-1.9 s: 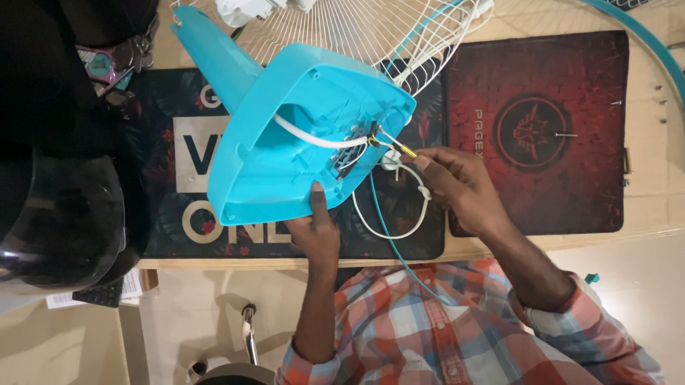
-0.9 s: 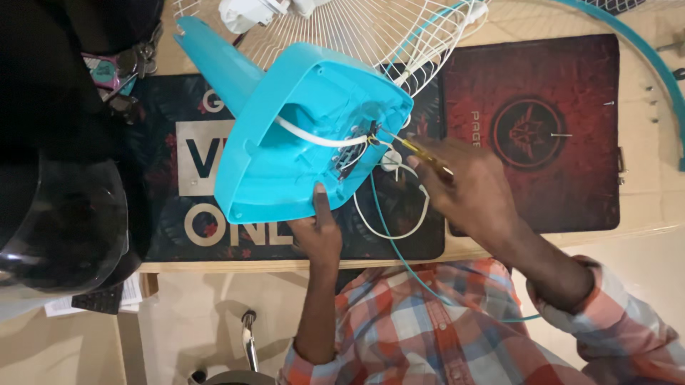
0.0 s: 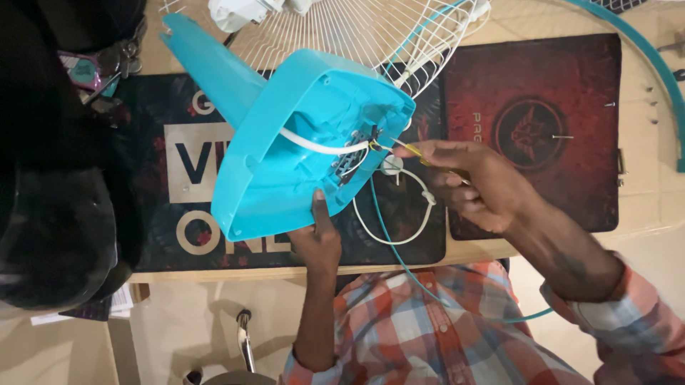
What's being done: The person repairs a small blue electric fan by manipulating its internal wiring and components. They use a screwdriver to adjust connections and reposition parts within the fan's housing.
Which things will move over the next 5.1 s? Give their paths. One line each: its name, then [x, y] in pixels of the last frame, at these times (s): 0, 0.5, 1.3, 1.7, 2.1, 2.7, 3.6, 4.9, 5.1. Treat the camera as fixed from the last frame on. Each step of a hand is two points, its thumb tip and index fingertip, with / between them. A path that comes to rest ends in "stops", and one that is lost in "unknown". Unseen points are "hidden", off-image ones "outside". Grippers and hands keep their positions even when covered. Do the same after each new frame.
right hand: [430, 153]/[402, 155] [417, 175]/[403, 135] [411, 167]/[407, 143] [410, 149]/[389, 148] [431, 165]/[407, 161] [424, 163]/[399, 173] [426, 180]/[412, 141] [425, 146]/[410, 145] [430, 147]/[407, 144]

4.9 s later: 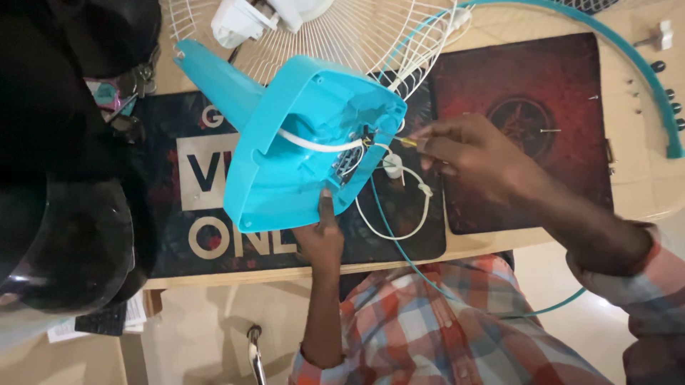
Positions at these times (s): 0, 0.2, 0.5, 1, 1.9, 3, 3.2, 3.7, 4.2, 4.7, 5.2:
yellow screwdriver: [414, 144] [422, 151] [417, 150] hidden hidden [413, 148] [414, 151] [418, 151] [417, 151] [434, 139] [460, 140]
right hand: [423, 144]/[409, 145] [428, 144]/[406, 144] [420, 151]/[401, 144] [415, 175]/[399, 143] [427, 174]/[407, 145] [417, 156]/[402, 159] [417, 159]/[407, 154] [415, 163]/[414, 153] [415, 156]/[415, 148] [437, 161]/[435, 134] [442, 155]/[446, 137]

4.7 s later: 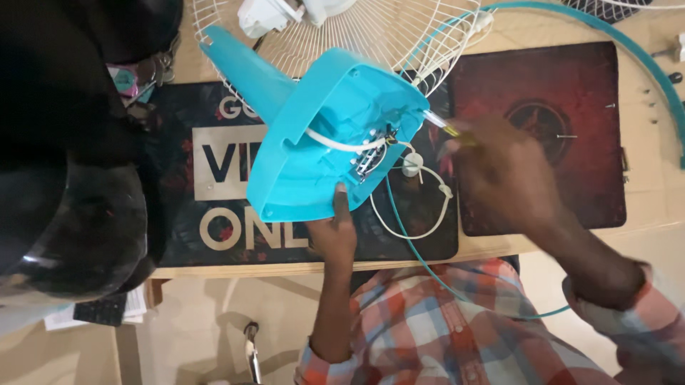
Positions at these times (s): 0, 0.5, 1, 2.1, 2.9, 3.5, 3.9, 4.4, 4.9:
blue plastic fan base: [325, 130] [323, 131] [326, 125] [330, 120] [335, 123] [337, 121] [325, 129] [314, 142] [314, 142]
yellow screwdriver: [455, 133] [474, 137] stops
push-button switch assembly with wires and capacitor: [371, 155] [369, 154] [372, 157] [367, 160] [369, 162] [371, 160] [366, 166] [359, 167] [359, 167]
left hand: [341, 187]/[329, 179] [342, 190]/[331, 182] [346, 206]/[336, 200] [344, 211]/[333, 200] [346, 215]/[333, 199] [348, 213]/[338, 203] [343, 214]/[319, 198] [358, 261]/[355, 249] [224, 219]/[223, 220]
right hand: [457, 155]/[456, 127] [462, 149]/[467, 131] [374, 202]/[363, 188] [364, 213]/[357, 192] [366, 209]/[358, 191] [387, 210]/[361, 188] [396, 221]/[379, 212] [375, 258]/[370, 226] [393, 250]/[388, 222]

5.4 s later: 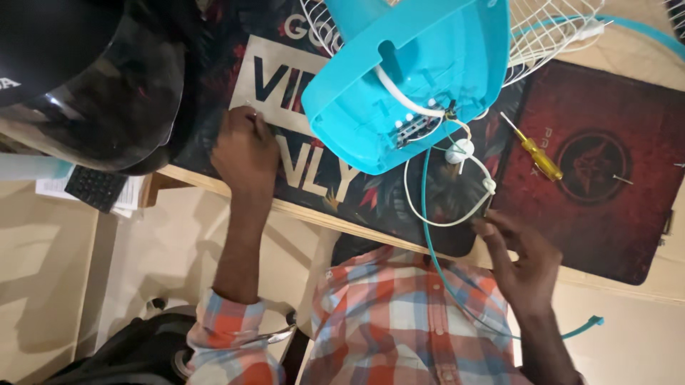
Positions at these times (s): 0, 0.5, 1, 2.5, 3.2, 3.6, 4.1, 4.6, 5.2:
blue plastic fan base: [407, 73] [407, 73] [407, 73] [402, 66] [400, 57] [410, 44] [413, 35] [425, 40] [422, 42]
push-button switch assembly with wires and capacitor: [418, 127] [418, 127] [419, 121] [427, 123] [423, 117] [427, 113] [437, 119] hidden hidden
small silver screw: [253, 117] [255, 100] stops
left hand: [259, 116]/[254, 113] [274, 152]/[261, 140] [413, 173]/[394, 144] [414, 163]/[407, 146] [363, 168]/[332, 146] [400, 141]/[395, 133] [403, 137]/[400, 128] [402, 146]/[392, 114] [406, 151]/[398, 129]
right hand: [487, 228]/[492, 213] [478, 162]/[491, 137] [467, 143]/[465, 105] [436, 135]/[469, 95] [435, 127]/[451, 100] [430, 136]/[453, 96] [437, 135]/[456, 101] [448, 142]/[461, 116] [442, 144]/[452, 126]

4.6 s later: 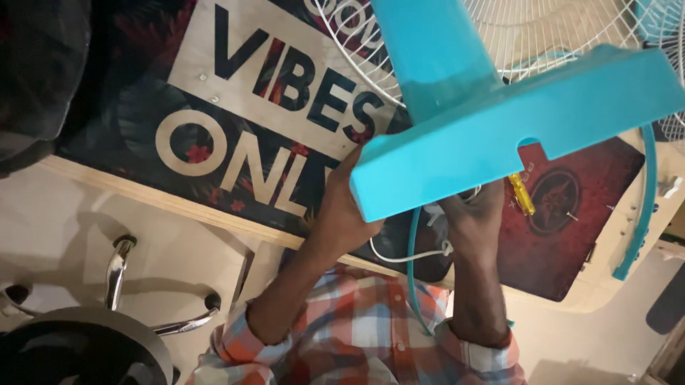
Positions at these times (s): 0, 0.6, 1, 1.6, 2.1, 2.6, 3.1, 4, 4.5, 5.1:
blue plastic fan base: [498, 118] [490, 118] [483, 118] [471, 99] [470, 100] [479, 101] [441, 106] [437, 116] [464, 140] [435, 124]
push-button switch assembly with wires and capacitor: hidden hidden hidden [444, 166] [445, 166] [446, 168] [422, 160] [425, 171] [424, 179] [424, 187]
left hand: [392, 188]/[391, 147] [394, 191]/[390, 161] [380, 195]/[381, 182] [372, 186]/[373, 172] [372, 185]/[367, 169] [371, 184]/[372, 169] [366, 182]/[366, 169] [367, 193]/[369, 179] [373, 197]/[370, 173] [364, 195]/[363, 186]
right hand: [435, 182]/[456, 155] [429, 183]/[445, 166] [432, 179]/[459, 154] [417, 175]/[466, 134] [415, 171]/[458, 142] [420, 175]/[461, 139] [419, 184]/[451, 147] [402, 193]/[452, 150] [415, 181]/[445, 147] [421, 197]/[456, 167]

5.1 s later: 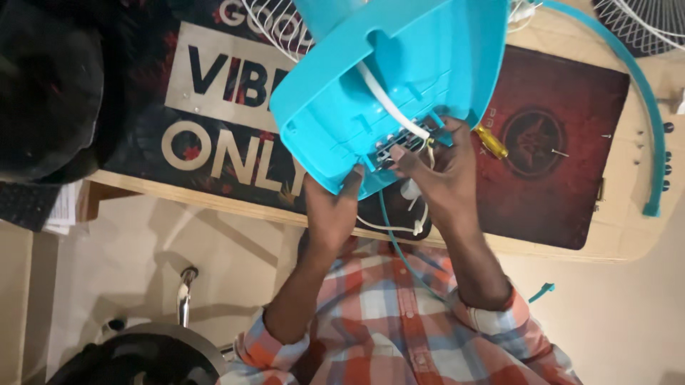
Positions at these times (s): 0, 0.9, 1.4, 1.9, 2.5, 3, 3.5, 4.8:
blue plastic fan base: [387, 86] [376, 92] [376, 91] [392, 87] [430, 104] [447, 92] [437, 95] [417, 83]
push-button switch assembly with wires and capacitor: [401, 144] [405, 150] [406, 163] [422, 188] [438, 198] [456, 199] [449, 197] [425, 148]
left hand: [357, 169]/[356, 162] [355, 166]/[349, 155] [355, 164]/[346, 153] [359, 171]/[348, 149] [395, 200]/[380, 164] [422, 193]/[404, 158] [400, 207]/[393, 167] [409, 181]/[354, 99]
right hand: [399, 152]/[425, 120] [404, 157]/[425, 126] [411, 172]/[421, 142] [441, 173]/[419, 158] [499, 190]/[447, 175] [511, 216]/[469, 198] [490, 225]/[456, 201] [458, 174]/[444, 146]

